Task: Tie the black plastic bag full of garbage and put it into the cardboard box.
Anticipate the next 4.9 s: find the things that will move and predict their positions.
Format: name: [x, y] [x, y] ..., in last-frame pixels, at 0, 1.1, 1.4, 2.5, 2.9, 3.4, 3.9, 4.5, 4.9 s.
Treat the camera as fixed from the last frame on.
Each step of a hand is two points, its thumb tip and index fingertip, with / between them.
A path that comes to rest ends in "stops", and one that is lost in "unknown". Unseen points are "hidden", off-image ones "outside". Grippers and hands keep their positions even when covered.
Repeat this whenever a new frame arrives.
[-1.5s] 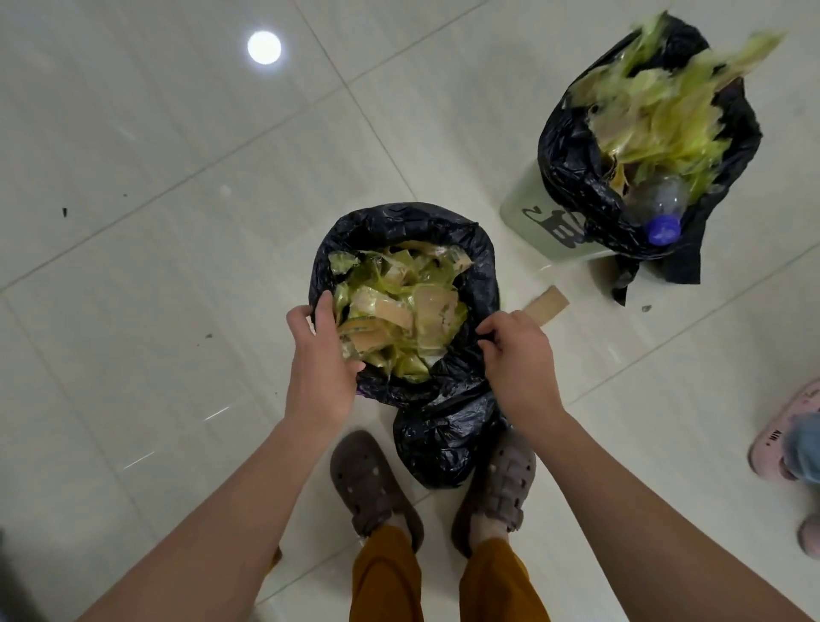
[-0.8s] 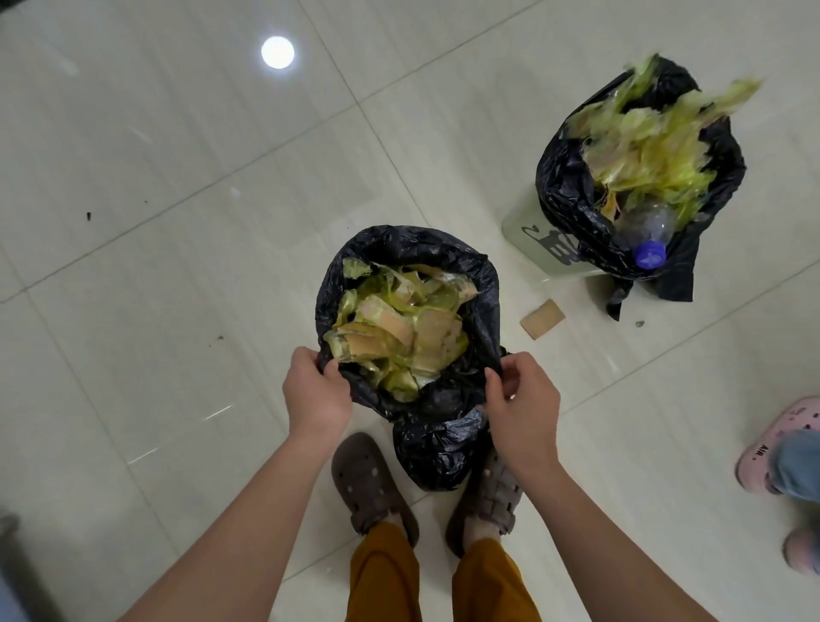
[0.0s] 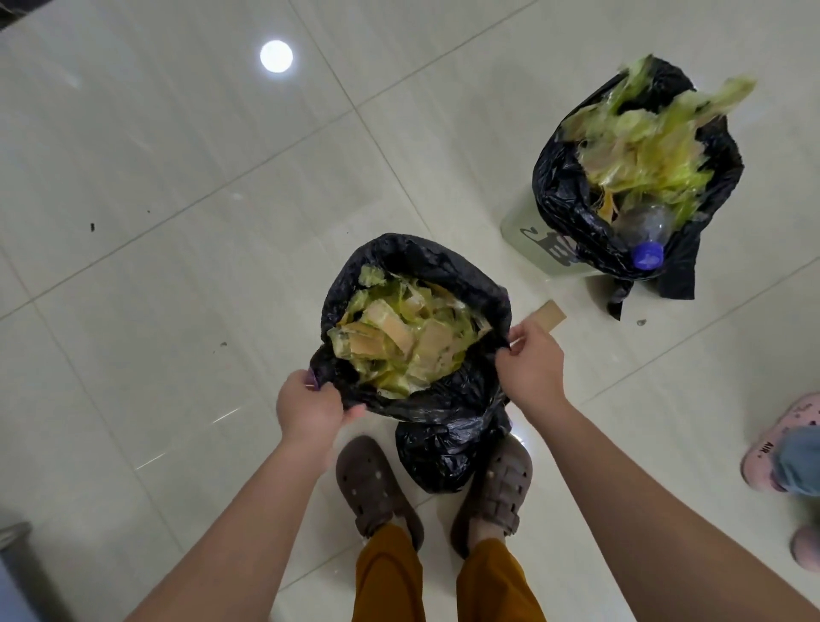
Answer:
full black garbage bag with purple drawstring: [411, 331] [417, 335] [420, 338] [418, 341] [423, 343] [420, 346] [429, 349] [451, 362] [464, 372]
left hand: [326, 389]/[332, 380] [327, 317]/[328, 338] [309, 326]/[321, 327] [359, 297]/[356, 293] [338, 308]/[338, 312] [321, 368]/[317, 374] [360, 347]/[359, 348] [436, 388]/[472, 353] [475, 392]/[535, 332]
right hand: [505, 354]/[504, 345] [484, 321]/[495, 315] [503, 309]/[498, 314] [487, 284]/[477, 278] [501, 314]/[510, 298] [517, 346]/[510, 351] [508, 339]/[500, 338] [514, 341]/[502, 340] [488, 374]/[496, 330]

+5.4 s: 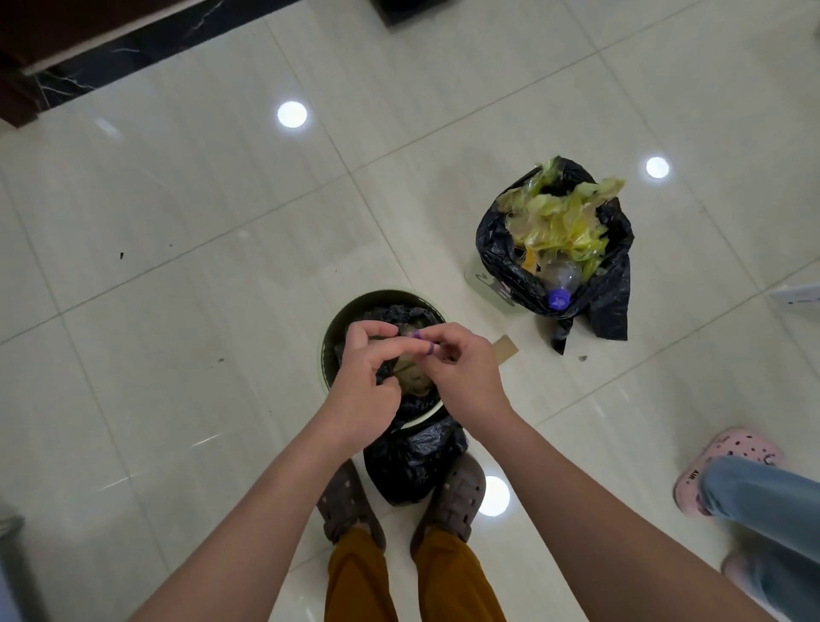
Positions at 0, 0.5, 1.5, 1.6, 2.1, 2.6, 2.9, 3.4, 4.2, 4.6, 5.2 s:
full black garbage bag with purple drawstring: [393, 362] [396, 362] [396, 380] [396, 379] [397, 377] [392, 377] [389, 380] [389, 379] stops
left hand: [388, 378]/[434, 349] [409, 348]/[422, 343] [413, 376]/[420, 382] [417, 372]/[421, 383] [397, 353]/[403, 375] [387, 371]/[391, 363] [381, 369]/[384, 364] [382, 364]/[382, 360] [344, 375]/[341, 400] [374, 341]/[376, 366] [413, 381]/[419, 367]
right hand: [411, 348]/[409, 336] [420, 329]/[417, 331] [412, 333]/[395, 320] [407, 337]/[390, 323] [422, 352]/[417, 349] [416, 356]/[410, 332] [397, 341]/[390, 356] [396, 345]/[381, 352] [452, 368]/[443, 374] [450, 340]/[441, 345] [418, 335]/[407, 340]

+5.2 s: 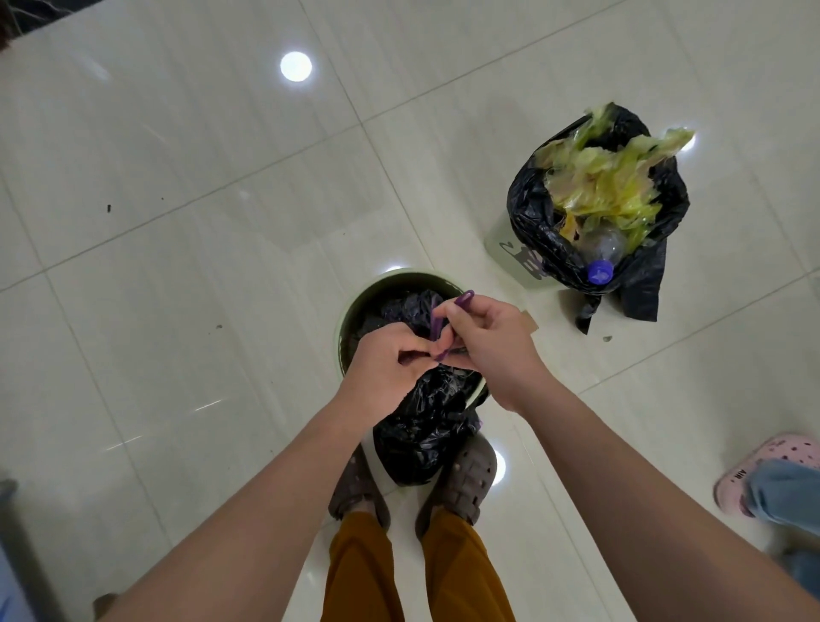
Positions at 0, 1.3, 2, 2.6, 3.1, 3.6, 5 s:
left hand: [436, 360]/[443, 344] [428, 344]/[425, 337] [419, 356]/[424, 345] [423, 355]/[427, 343] [414, 349]/[424, 347] [445, 370]/[444, 348] [388, 348]/[390, 358]
right hand: [446, 307]/[434, 313] [421, 352]/[431, 344] [433, 354]/[427, 348] [439, 356]/[430, 346] [428, 354]/[424, 361] [439, 354]/[436, 354] [425, 390]/[457, 316]

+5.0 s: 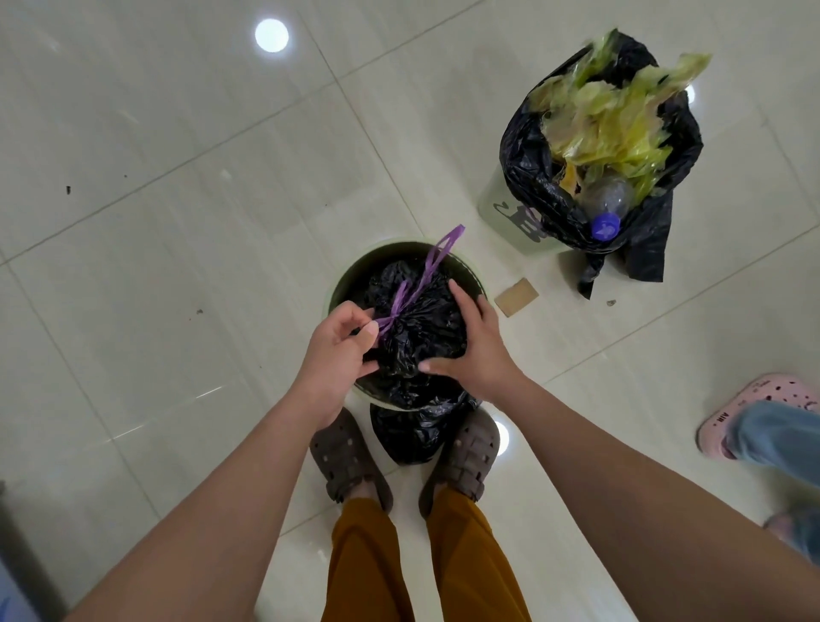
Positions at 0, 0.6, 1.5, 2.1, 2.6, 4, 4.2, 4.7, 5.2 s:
full black garbage bag with purple drawstring: [413, 331] [414, 326] [419, 371] outside outside hidden hidden hidden hidden
left hand: [373, 321]/[375, 333] [385, 340]/[354, 281] [372, 389]/[366, 329] outside/[555, 592] outside unknown
right hand: [418, 366]/[449, 284] [459, 335]/[448, 291] [470, 393]/[496, 317] outside outside unknown

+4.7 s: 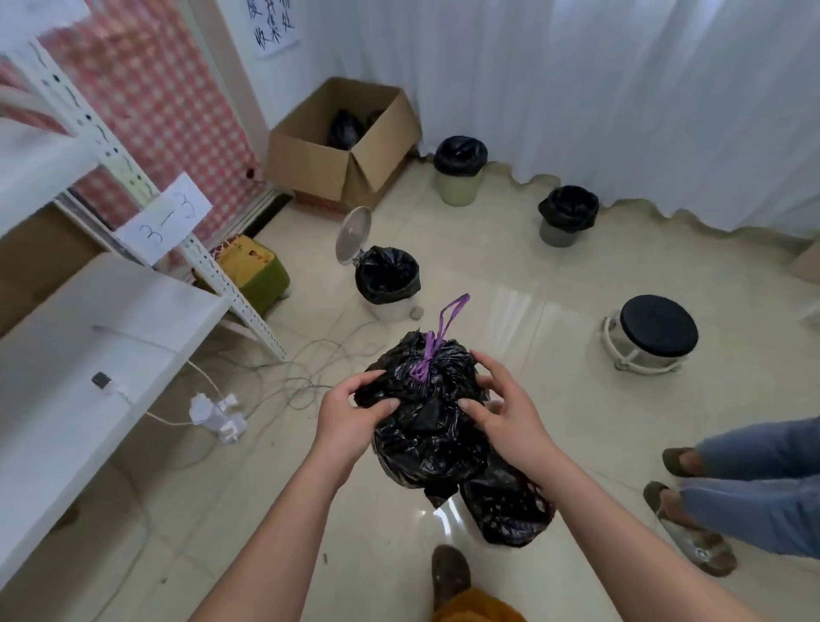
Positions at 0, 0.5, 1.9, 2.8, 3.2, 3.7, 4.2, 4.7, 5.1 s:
full black garbage bag with purple drawstring: [425, 412] [388, 192] outside [345, 10] [339, 62] [348, 104] [345, 79] stops
left hand: [399, 402]/[387, 371] [375, 206]/[370, 183] [416, 12]/[418, 2] [339, 36]/[333, 26] [336, 82]/[331, 77] [344, 123]/[340, 119] [339, 107]/[321, 99] [335, 107]/[310, 100] [361, 126]/[339, 125]
right hand: [460, 399]/[467, 350] [421, 207]/[429, 165] [450, 12]/outside [359, 31]/[352, 20] [352, 74]/[346, 65] [358, 110]/[350, 104] [352, 95]/[335, 81] [339, 97]/[317, 86] [360, 113]/[338, 107]

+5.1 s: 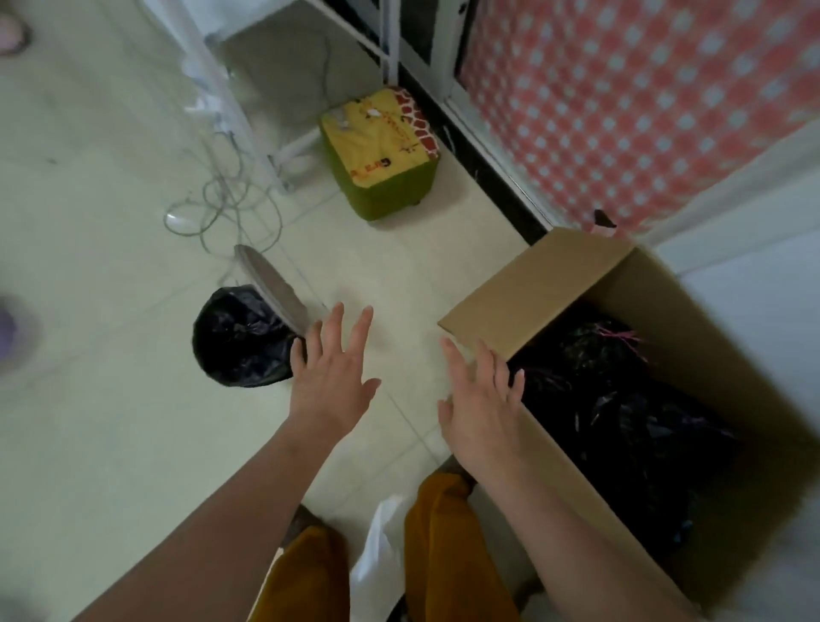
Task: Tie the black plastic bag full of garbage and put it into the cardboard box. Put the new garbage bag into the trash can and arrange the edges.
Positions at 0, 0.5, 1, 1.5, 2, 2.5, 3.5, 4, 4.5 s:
left hand: [380, 371]/[362, 301] outside outside outside outside outside outside outside outside
right hand: [439, 393]/[449, 328] outside outside outside outside outside outside outside outside

